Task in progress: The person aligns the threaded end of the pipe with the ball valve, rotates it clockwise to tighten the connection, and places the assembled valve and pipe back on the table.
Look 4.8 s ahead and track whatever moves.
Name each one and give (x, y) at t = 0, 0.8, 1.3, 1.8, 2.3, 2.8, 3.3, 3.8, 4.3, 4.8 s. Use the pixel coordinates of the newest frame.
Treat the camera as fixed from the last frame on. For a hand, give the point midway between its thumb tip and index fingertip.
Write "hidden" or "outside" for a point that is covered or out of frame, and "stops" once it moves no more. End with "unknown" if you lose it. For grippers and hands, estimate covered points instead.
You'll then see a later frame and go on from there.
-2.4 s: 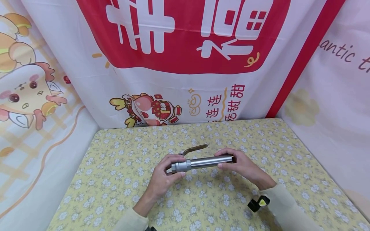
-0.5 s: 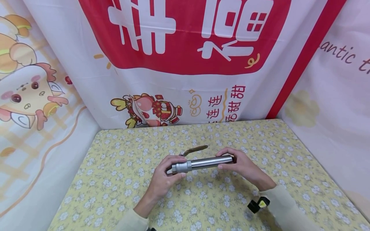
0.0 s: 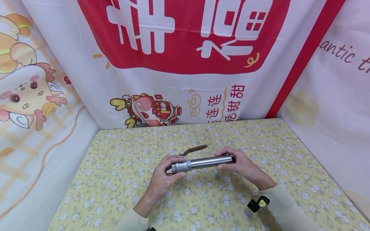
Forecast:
metal ball valve with lever handle: (181, 167) (181, 167) (181, 168) (181, 168) (182, 168) (181, 169) (178, 170) (177, 171) (176, 176) (177, 179)
steel threaded pipe: (211, 162) (211, 162) (211, 162) (211, 163) (212, 163) (210, 165) (207, 167) (204, 169) (202, 174) (201, 177)
right hand: (213, 160) (213, 160) (213, 160) (214, 160) (214, 160) (212, 163) (210, 166) (207, 168) (206, 173) (205, 176)

